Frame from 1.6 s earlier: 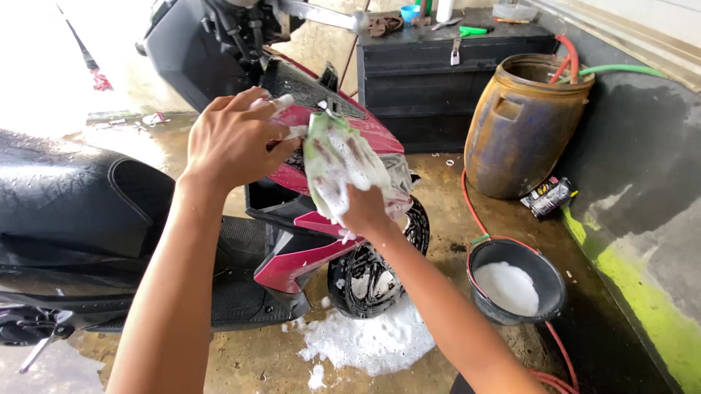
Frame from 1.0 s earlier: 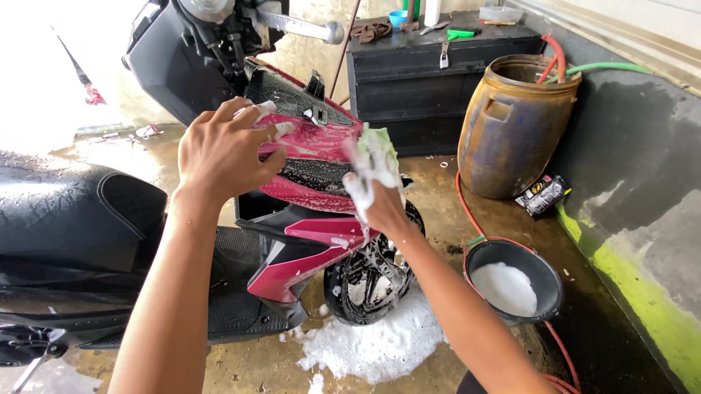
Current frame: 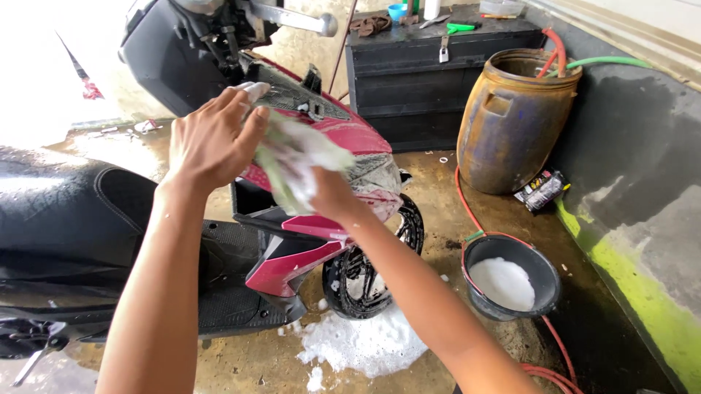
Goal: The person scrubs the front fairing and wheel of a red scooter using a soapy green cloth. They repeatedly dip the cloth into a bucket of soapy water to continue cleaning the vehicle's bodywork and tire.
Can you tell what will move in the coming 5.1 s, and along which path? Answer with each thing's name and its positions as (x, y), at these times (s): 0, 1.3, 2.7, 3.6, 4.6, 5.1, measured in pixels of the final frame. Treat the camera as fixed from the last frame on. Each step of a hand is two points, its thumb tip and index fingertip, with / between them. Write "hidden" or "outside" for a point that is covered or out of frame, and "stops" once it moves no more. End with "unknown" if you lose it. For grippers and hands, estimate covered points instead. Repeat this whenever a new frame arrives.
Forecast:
soapy green wash cloth: (298, 160) (365, 170) (317, 171) (355, 172) (385, 163) (296, 162)
left hand: (265, 113)/(249, 116) (250, 110)/(237, 119) (253, 114)/(240, 118) (255, 113)/(241, 116) (256, 112)/(246, 108) (251, 113)/(242, 103)
right hand: (287, 171)/(277, 140) (359, 172)/(352, 142) (283, 189)/(291, 157) (332, 156)/(349, 135) (389, 142)/(393, 135) (283, 180)/(269, 155)

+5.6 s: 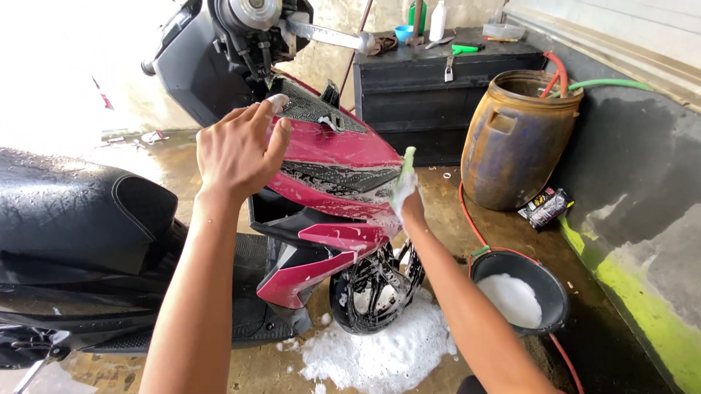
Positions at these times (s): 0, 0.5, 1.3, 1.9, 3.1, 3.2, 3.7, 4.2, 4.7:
soapy green wash cloth: (405, 182) (316, 178) (379, 212) (399, 202) (402, 172) (410, 178) (364, 166) (413, 177) (420, 182)
left hand: (287, 119)/(274, 114) (283, 121)/(272, 118) (286, 124)/(273, 116) (286, 125)/(273, 115) (285, 122)/(276, 116) (283, 121)/(275, 116) (280, 127)/(270, 126) stops
right hand: (394, 187)/(411, 143) (275, 205)/(286, 168) (351, 208)/(373, 186) (383, 185)/(398, 173) (391, 179)/(395, 152) (410, 178)/(425, 153) (326, 194)/(357, 133) (407, 148)/(407, 140) (431, 168)/(433, 166)

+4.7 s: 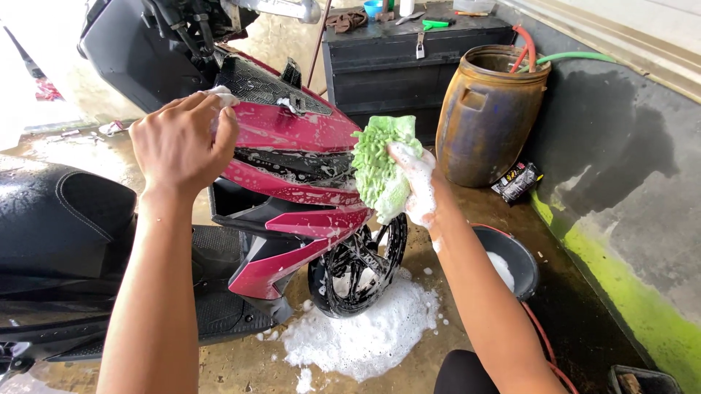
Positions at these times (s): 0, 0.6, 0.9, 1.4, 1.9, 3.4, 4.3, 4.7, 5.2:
soapy green wash cloth: (386, 165) (281, 160) (352, 145) (328, 151) (290, 167) (190, 141) (195, 147) (299, 186) (176, 132)
left hand: (226, 114)/(217, 112) (228, 112)/(220, 108) (223, 112)/(216, 107) (224, 113)/(214, 113) (210, 107)/(207, 96) (264, 224)/(231, 203) (285, 247)/(236, 208) stops
right hand: (394, 150)/(398, 148) (253, 198)/(238, 160) (331, 137)/(335, 136) (297, 153)/(283, 125) (277, 175)/(286, 138) (174, 170)/(157, 125) (189, 178)/(154, 136) (283, 207)/(269, 179) (149, 167)/(142, 103)

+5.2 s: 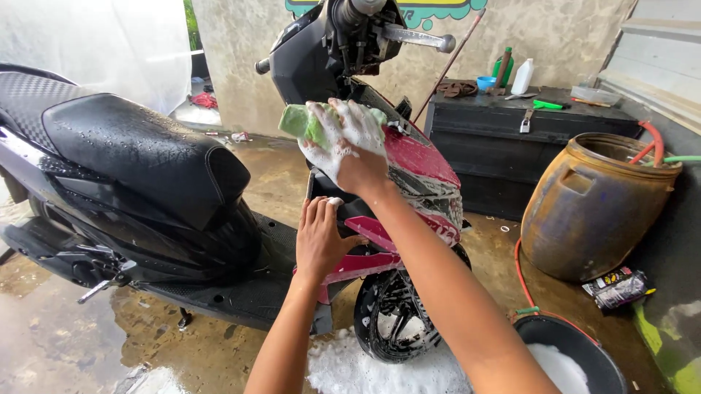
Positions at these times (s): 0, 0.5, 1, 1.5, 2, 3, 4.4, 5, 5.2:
soapy green wash cloth: (326, 127) (397, 193) (325, 128) (381, 183) (330, 123) (359, 147) (359, 142) (467, 209) (465, 215)
right hand: (300, 146)/(312, 101) (375, 210)/(385, 173) (305, 151)/(311, 109) (359, 205)/(368, 168) (313, 141)/(323, 103) (337, 170)/(336, 138) (337, 167)/(340, 133) (465, 194)/(469, 186) (435, 197)/(447, 178)

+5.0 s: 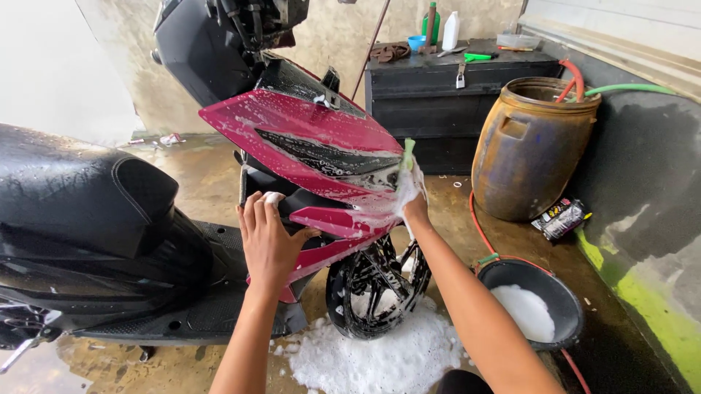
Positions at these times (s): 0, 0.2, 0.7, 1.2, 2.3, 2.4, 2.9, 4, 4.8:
soapy green wash cloth: (409, 175) (405, 182) (270, 119) (390, 158) (315, 149) (340, 153) (393, 181) (399, 169) (367, 171)
right hand: (403, 160)/(408, 151) (372, 169)/(381, 147) (237, 151)/(241, 103) (371, 180)/(384, 142) (293, 176)/(278, 155) (320, 170)/(312, 144) (385, 166)/(407, 156) (388, 176)/(401, 140) (344, 168)/(339, 147)

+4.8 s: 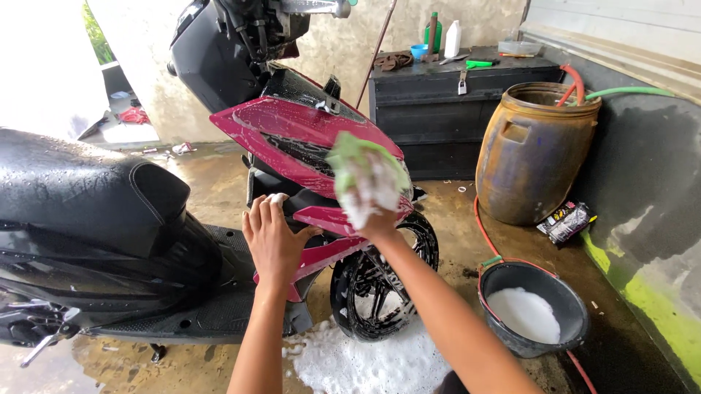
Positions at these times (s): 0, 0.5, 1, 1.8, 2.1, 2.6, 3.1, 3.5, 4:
soapy green wash cloth: (365, 174) (401, 190) (345, 197) (366, 181) (284, 143) (402, 158) (286, 140) (253, 127) (374, 152)
right hand: (344, 171)/(338, 151) (391, 184)/(405, 170) (330, 205)/(321, 205) (347, 176)/(360, 143) (266, 150)/(256, 102) (395, 167)/(394, 151) (269, 157)/(261, 122) (236, 159)/(233, 102) (375, 156)/(375, 120)

